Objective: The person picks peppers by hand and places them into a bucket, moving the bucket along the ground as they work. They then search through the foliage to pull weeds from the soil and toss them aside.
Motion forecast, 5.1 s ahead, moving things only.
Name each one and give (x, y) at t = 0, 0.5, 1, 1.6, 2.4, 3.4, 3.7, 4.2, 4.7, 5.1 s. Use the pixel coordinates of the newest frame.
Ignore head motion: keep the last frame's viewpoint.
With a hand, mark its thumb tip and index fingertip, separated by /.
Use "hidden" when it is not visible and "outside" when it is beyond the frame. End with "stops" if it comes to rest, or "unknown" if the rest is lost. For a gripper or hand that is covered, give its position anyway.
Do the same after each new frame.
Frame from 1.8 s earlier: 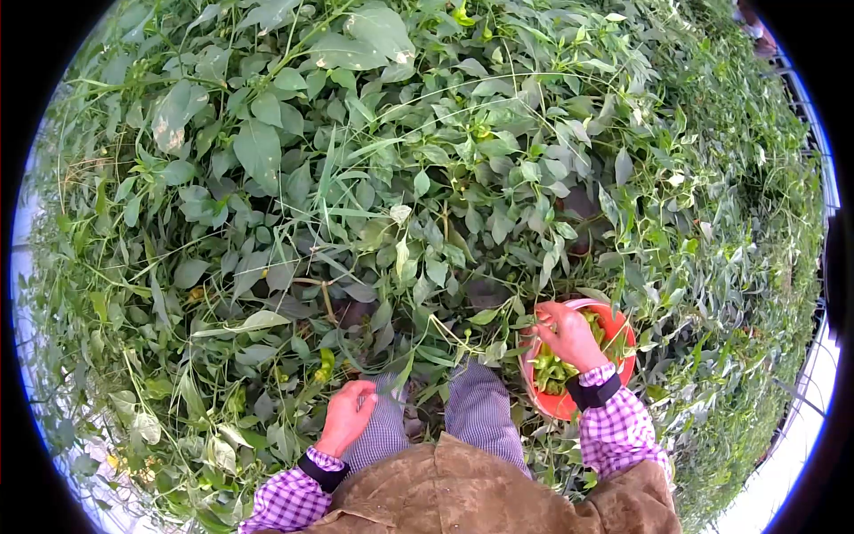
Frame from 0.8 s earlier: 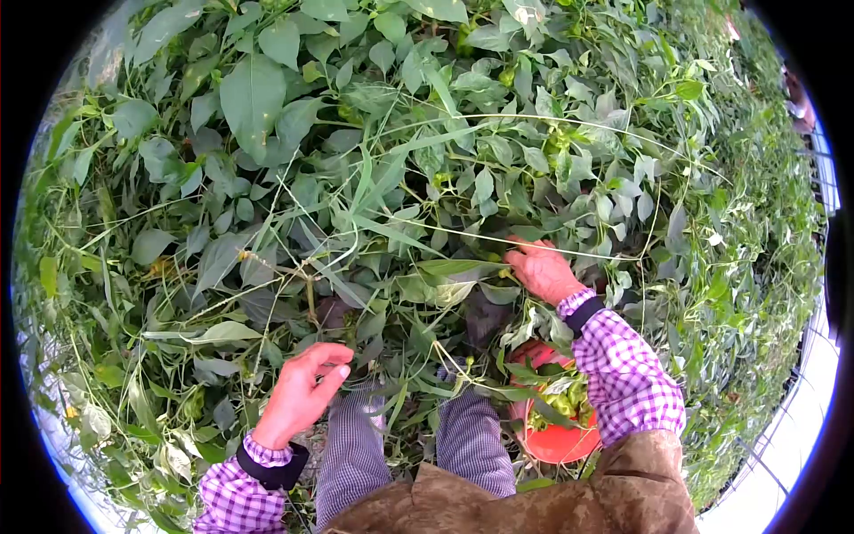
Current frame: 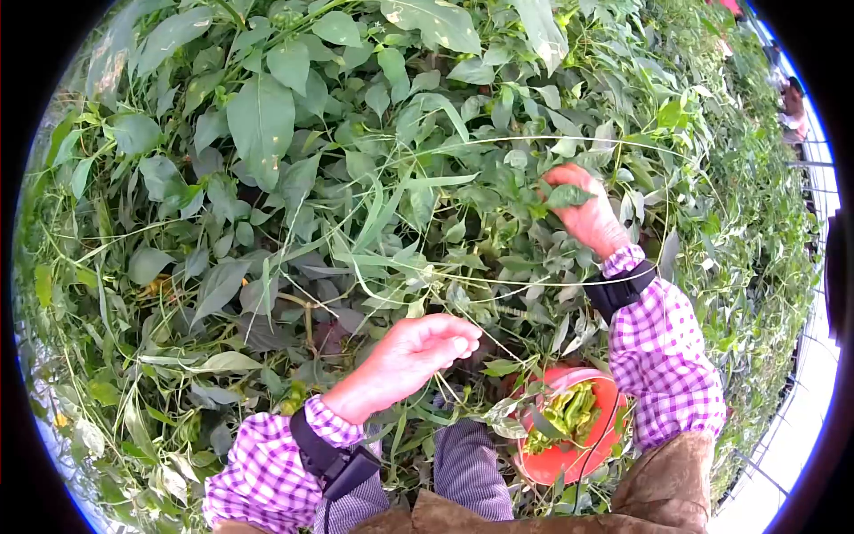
long light-green pepper: hidden hidden hidden hidden (430, 321) (427, 297) (396, 337) (502, 415) hidden hidden
left hand: (464, 340)/(479, 331) (425, 314)/(431, 295) (233, 322)/(219, 287) (435, 208)/(422, 197) (408, 377)/(401, 348) (425, 396)/(415, 371) (367, 385)/(373, 352) (411, 473)/(436, 446) (218, 351)/(201, 306) (206, 404)/(195, 368)
right hand: (546, 194)/(547, 181) (563, 318)/(563, 302) (448, 152)/(444, 133) (533, 293)/(531, 272) (438, 345)/(446, 338) (453, 330)/(472, 290) (408, 396)/(429, 365) (484, 469)/(498, 466) (574, 398)/(574, 384) (173, 263)/(176, 256)

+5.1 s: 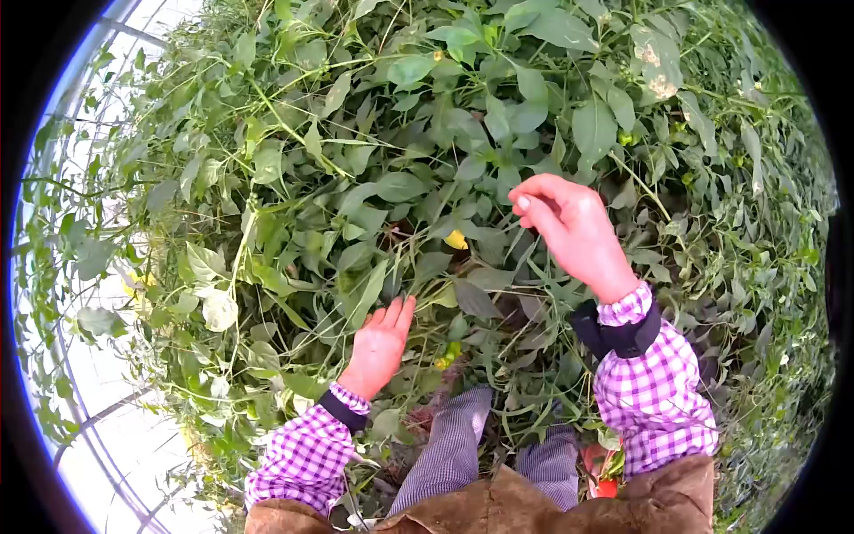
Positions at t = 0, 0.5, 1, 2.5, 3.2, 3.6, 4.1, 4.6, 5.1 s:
green pepper: hidden hidden hidden (379, 384) (491, 434) hidden hidden hidden hidden
left hand: (394, 331)/(408, 294) (429, 348)/(421, 317) (382, 361)/(363, 337) (340, 355)/(341, 346) (374, 320)/(375, 317) (341, 347)/(344, 342) (343, 368)/(347, 363) (336, 362)/(341, 358) (287, 339)/(290, 326)
right hand: (525, 200)/(520, 195) (391, 288)/(384, 265) (403, 294)/(394, 265) (341, 362)/(354, 365) (465, 415)/(460, 413) (640, 443)/(644, 433) (420, 186)/(421, 183) (420, 200)/(436, 177) (411, 285)/(417, 278)

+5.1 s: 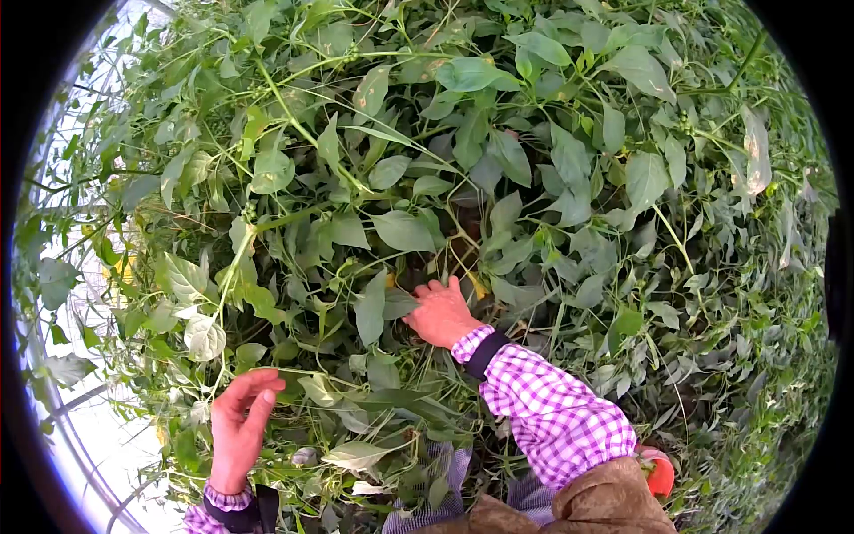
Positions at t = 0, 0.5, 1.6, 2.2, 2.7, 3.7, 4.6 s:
glossy green pepper: hidden hidden hidden hidden hidden (389, 195) (376, 246)
left hand: (270, 388)/(273, 370) (411, 310)/(397, 293) (341, 313)/(325, 290) (364, 335)/(346, 308) (361, 343)/(347, 317) (362, 343)/(346, 321) (317, 306)/(314, 294)
right hand: (410, 320)/(416, 311) (440, 322)/(424, 302) (389, 276)/(357, 258) (380, 217)/(384, 215) (409, 214)/(414, 205) (382, 183)/(379, 172) (352, 201)/(357, 232)

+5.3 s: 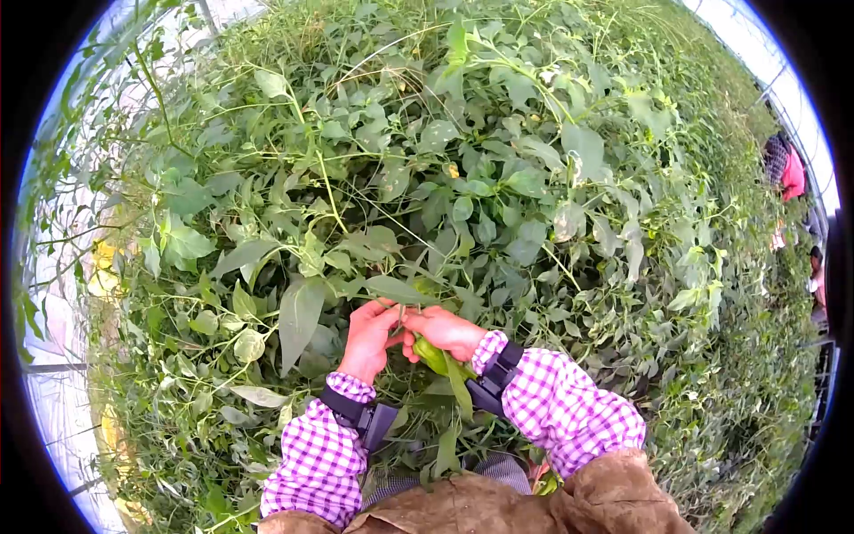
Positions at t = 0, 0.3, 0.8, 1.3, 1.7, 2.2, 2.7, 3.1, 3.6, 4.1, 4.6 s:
red plastic bucket: (543, 478) (543, 478) (543, 478) (543, 478) (543, 478) (591, 457) (587, 457) (589, 447) (590, 455) (580, 452) (580, 452)
glossy green pepper: (434, 356) (434, 336) (561, 358) hidden hidden hidden hidden hidden hidden hidden hidden
left hand: (398, 283)/(401, 278) (400, 295)/(402, 296) (324, 281)/(319, 270) (463, 385)/(479, 355) (382, 375)/(395, 349) (386, 376)/(397, 352) (363, 359)/(374, 338) (362, 358)/(373, 337) (367, 361)/(375, 339) (370, 370)/(381, 348) (356, 364)/(365, 347)
right hand: (398, 291)/(401, 314) (406, 313)/(408, 321) (547, 327)/(549, 348) (609, 453)/(602, 465) (608, 458)/(603, 464) (596, 453)/(599, 454) (595, 447)/(602, 443) (566, 424)/(567, 419) (584, 429)/(584, 424) (544, 388)/(542, 385) (436, 380)/(436, 375)

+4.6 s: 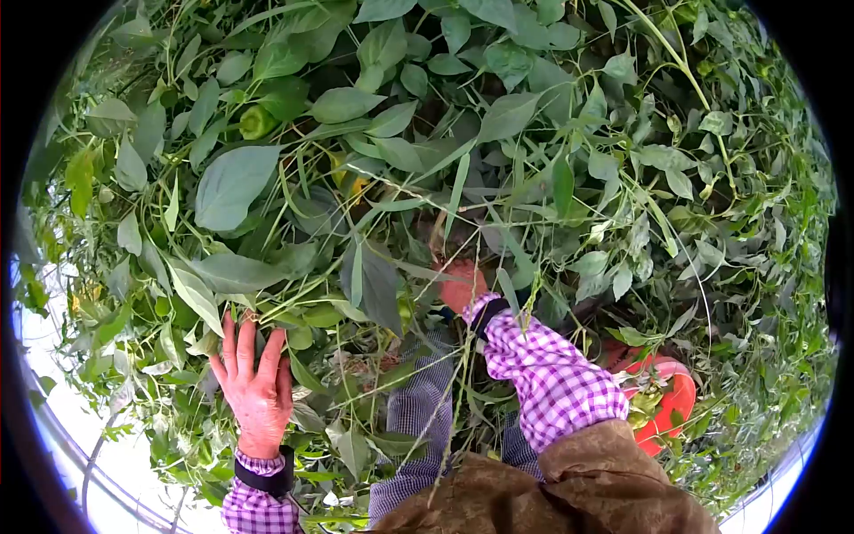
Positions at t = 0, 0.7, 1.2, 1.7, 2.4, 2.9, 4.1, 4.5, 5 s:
left hand: (277, 360)/(276, 328) (271, 351)/(271, 321) (282, 372)/(281, 332) (279, 372)/(279, 336) (307, 406)/(296, 373) (320, 412)/(307, 377) (308, 406)/(295, 374) (312, 405)/(296, 375) (302, 409)/(291, 380)
right hand: (440, 272)/(440, 258) (482, 293)/(494, 258) (555, 323)/(555, 300) (564, 340)/(569, 316) outside unknown

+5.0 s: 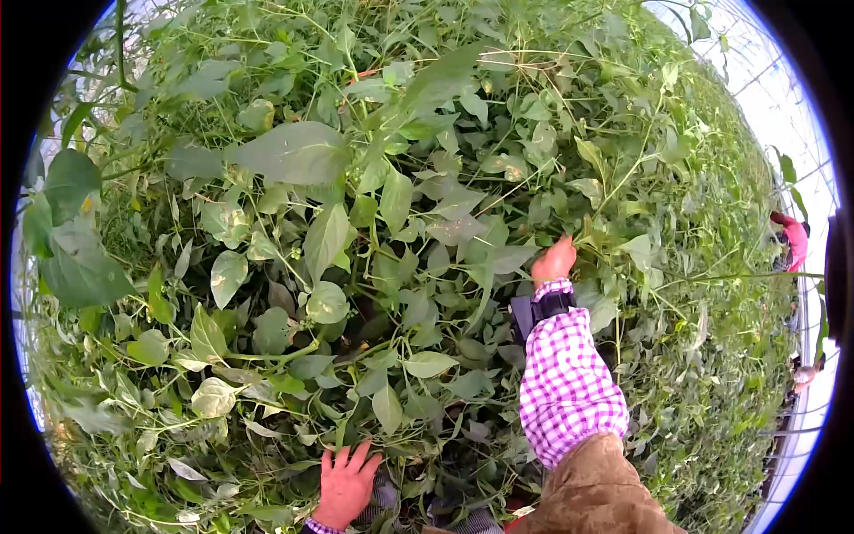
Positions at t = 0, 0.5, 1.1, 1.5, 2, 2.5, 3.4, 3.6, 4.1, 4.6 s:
tall leafy weed: (607, 194) (628, 163) (570, 187) (586, 178) (602, 128) (556, 71) (574, 176) (551, 178) (529, 201) (500, 171)
right hand: (566, 229)/(555, 228) (554, 156)/(558, 176) (526, 204)/(505, 211) (567, 219)/(560, 226) (591, 150)/(601, 157) (521, 119)/(531, 115) (584, 230)/(578, 235) (549, 236)/(543, 247) (487, 230)/(481, 236) (466, 201)/(459, 203)

